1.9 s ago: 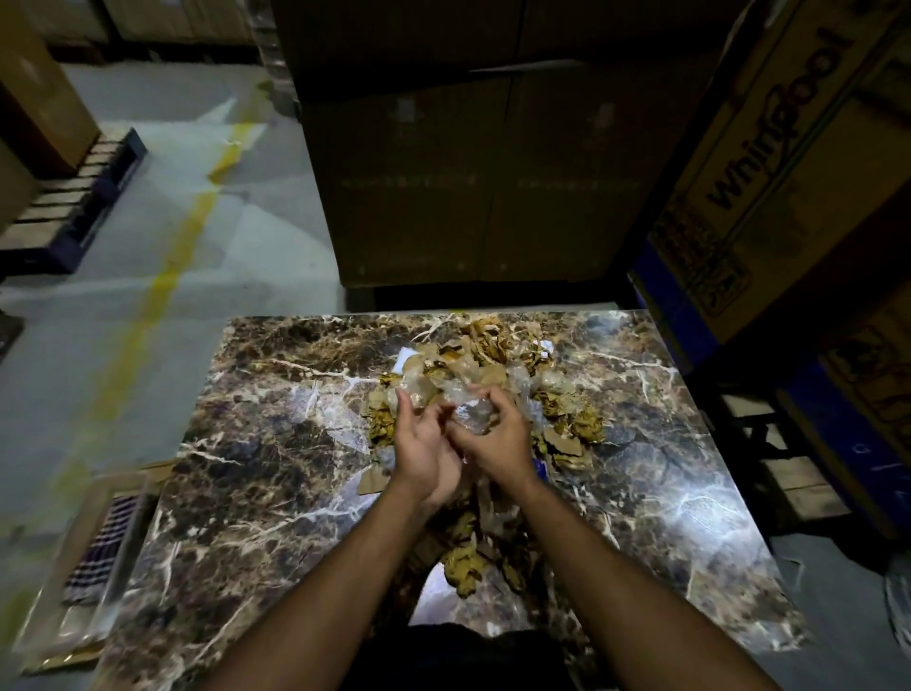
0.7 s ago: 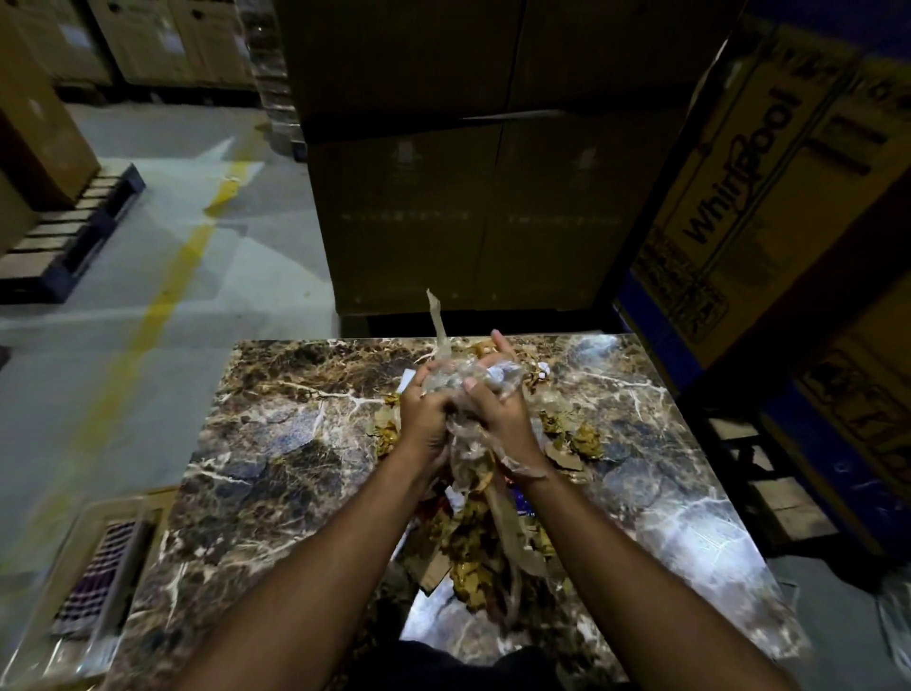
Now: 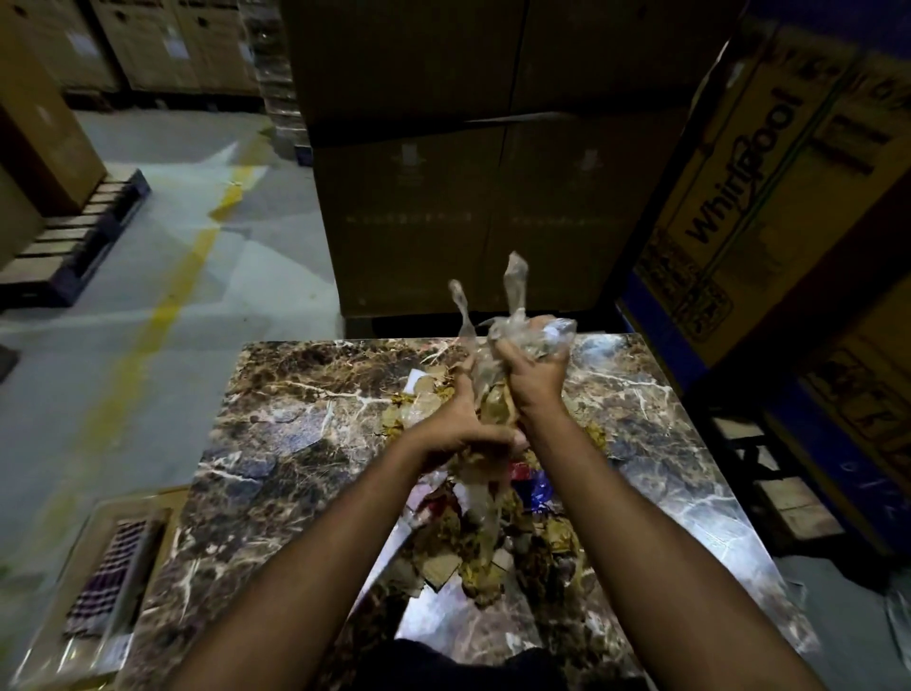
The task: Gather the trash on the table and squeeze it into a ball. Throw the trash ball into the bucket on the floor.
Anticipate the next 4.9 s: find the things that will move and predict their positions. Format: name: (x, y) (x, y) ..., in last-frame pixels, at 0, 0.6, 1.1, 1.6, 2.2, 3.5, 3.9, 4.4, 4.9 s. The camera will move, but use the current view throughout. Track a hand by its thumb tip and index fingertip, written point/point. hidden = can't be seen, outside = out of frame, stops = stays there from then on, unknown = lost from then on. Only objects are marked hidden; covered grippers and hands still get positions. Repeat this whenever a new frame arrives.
clear plastic and brown tape wad: (510, 363) (508, 370) (509, 351) (536, 311) (507, 397) outside outside outside outside
left hand: (529, 436)/(485, 373) (483, 354)/(518, 356) (494, 333)/(533, 344) (521, 417)/(514, 382) (480, 361)/(517, 373) outside outside outside outside
right hand: (488, 354)/(531, 338) (516, 381)/(543, 375) (484, 396)/(521, 358) (524, 336)/(553, 316) (517, 420)/(535, 390) outside outside outside outside

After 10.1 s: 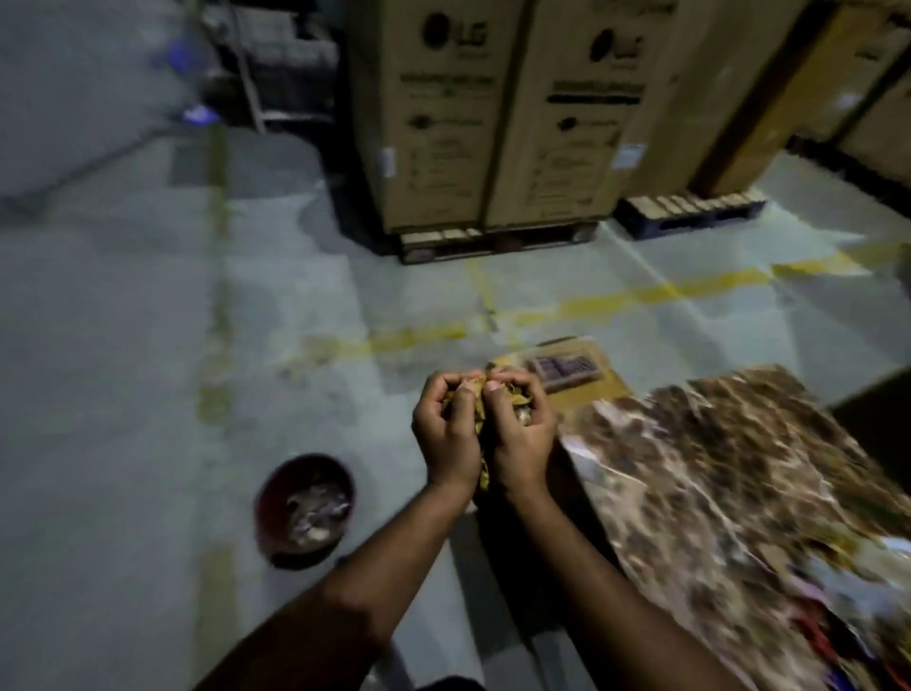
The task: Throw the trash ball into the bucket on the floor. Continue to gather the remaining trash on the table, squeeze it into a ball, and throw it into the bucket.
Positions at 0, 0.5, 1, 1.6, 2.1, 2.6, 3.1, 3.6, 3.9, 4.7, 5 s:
crumpled yellow-brown paper wad: (485, 416) (258, 439) (301, 487) (296, 503) (292, 514) (292, 514) (292, 514) hidden hidden hidden hidden
bunch of red and blue wrappers and scraps: (840, 648) (840, 648) (840, 648) (840, 648) (840, 648) (840, 648) (840, 648) (840, 648) (840, 648) outside (807, 656)
left hand: (467, 385)/(475, 386) (201, 404)/(215, 405) (264, 467)/(267, 454) (294, 500)/(283, 484) (282, 484)/(268, 464) (302, 465)/(298, 422) (575, 535)/(595, 487) (803, 658)/(840, 624) (710, 601)/(725, 589) (811, 579)/(826, 541) (837, 634)/(834, 589)
right hand: (486, 386)/(489, 386) (228, 401)/(226, 400) (293, 455)/(284, 457) (291, 485)/(286, 472) (292, 481)/(284, 463) (321, 451)/(328, 420) (590, 541)/(616, 502) (830, 674)/(867, 649) outside outside (853, 668)/(901, 672)

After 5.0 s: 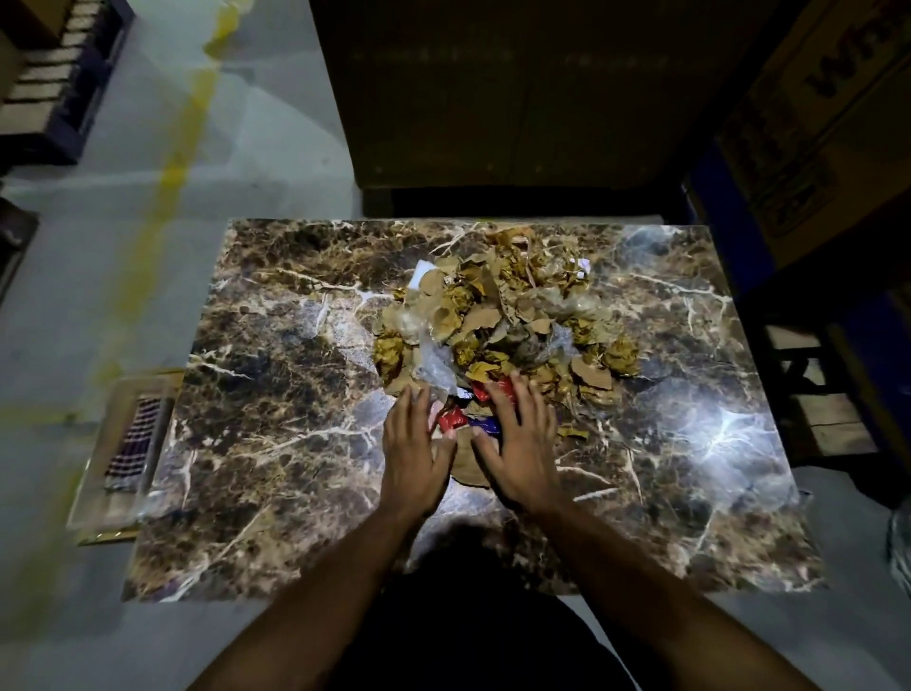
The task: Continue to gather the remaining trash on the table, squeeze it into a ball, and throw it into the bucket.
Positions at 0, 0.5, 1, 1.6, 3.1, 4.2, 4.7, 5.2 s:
bunch of red and blue wrappers and scraps: (473, 413) (461, 401) (463, 391) (453, 383) (486, 380) (604, 435) (578, 426) (588, 381)
left hand: (448, 427)/(425, 386) (449, 412)/(438, 388) (457, 399)/(454, 382) (444, 381)/(453, 388) (450, 346)/(461, 335) (545, 426)/(516, 396) (513, 431)/(505, 427) (512, 404)/(516, 409)
right hand: (476, 424)/(491, 381) (464, 412)/(471, 381) (463, 396)/(459, 386) (450, 368)/(449, 401) (464, 377)/(465, 365) (590, 428)/(598, 419) (566, 416)/(575, 406) (586, 366)/(597, 349)

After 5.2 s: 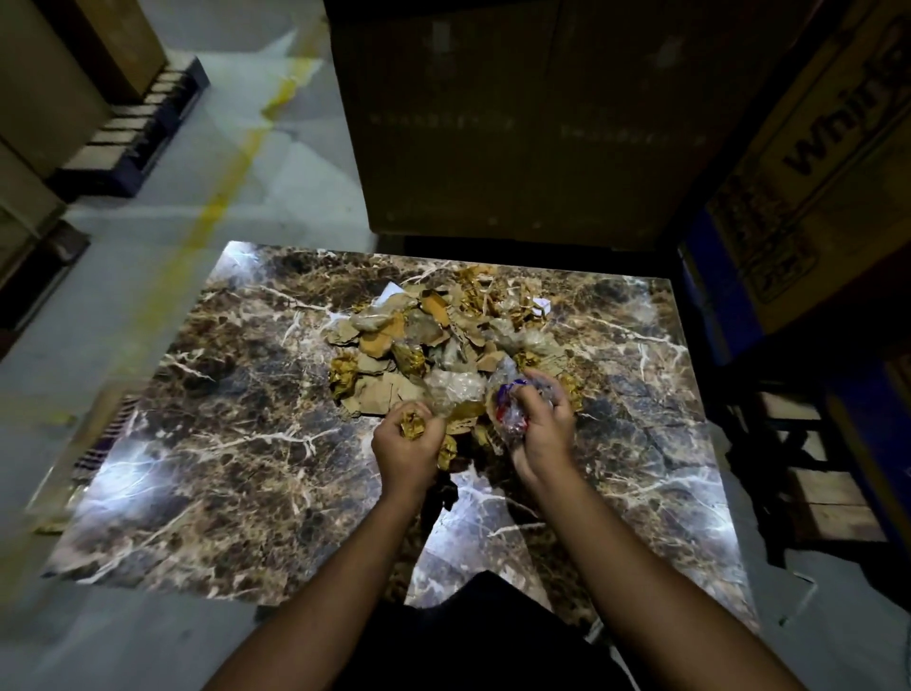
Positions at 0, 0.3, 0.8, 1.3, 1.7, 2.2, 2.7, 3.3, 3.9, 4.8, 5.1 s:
bunch of red and blue wrappers and scraps: (515, 405) (452, 408) (436, 378) (298, 404) outside outside outside outside outside stops
left hand: (436, 419)/(437, 423) (445, 393)/(445, 390) (423, 336)/(431, 339) (238, 388)/(257, 385) outside outside outside outside outside outside outside
right hand: (512, 389)/(523, 373) (455, 387)/(455, 369) (425, 340)/(429, 338) (232, 387)/(243, 376) outside outside outside outside outside outside outside

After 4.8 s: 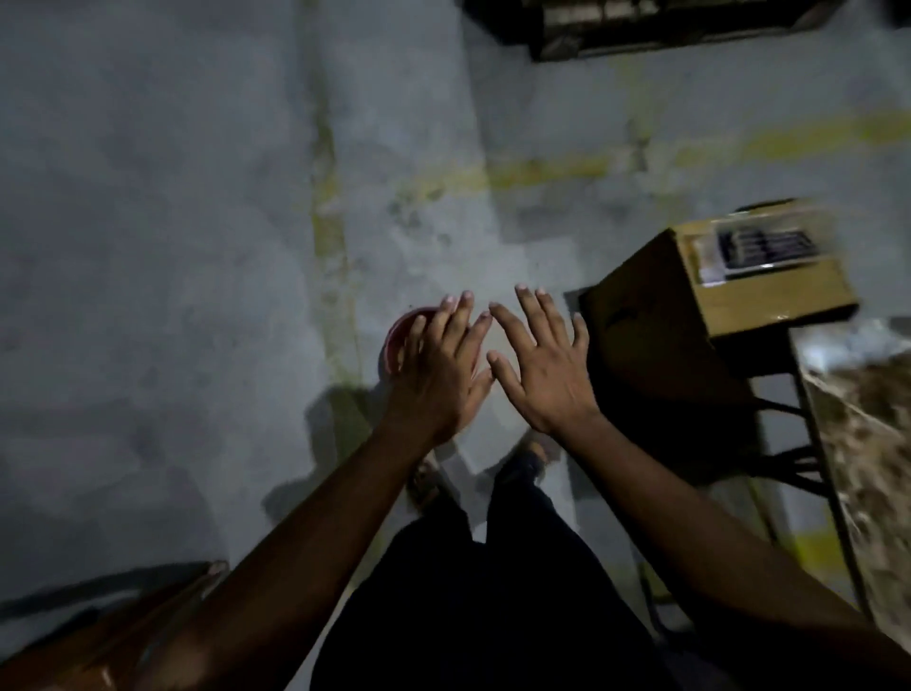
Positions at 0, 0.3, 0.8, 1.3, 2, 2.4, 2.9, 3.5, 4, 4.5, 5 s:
left hand: (488, 371)/(481, 316) (679, 439)/(703, 363) outside outside outside outside outside outside outside outside outside
right hand: (496, 351)/(498, 306) (692, 438)/(714, 378) outside outside outside outside outside outside outside outside outside

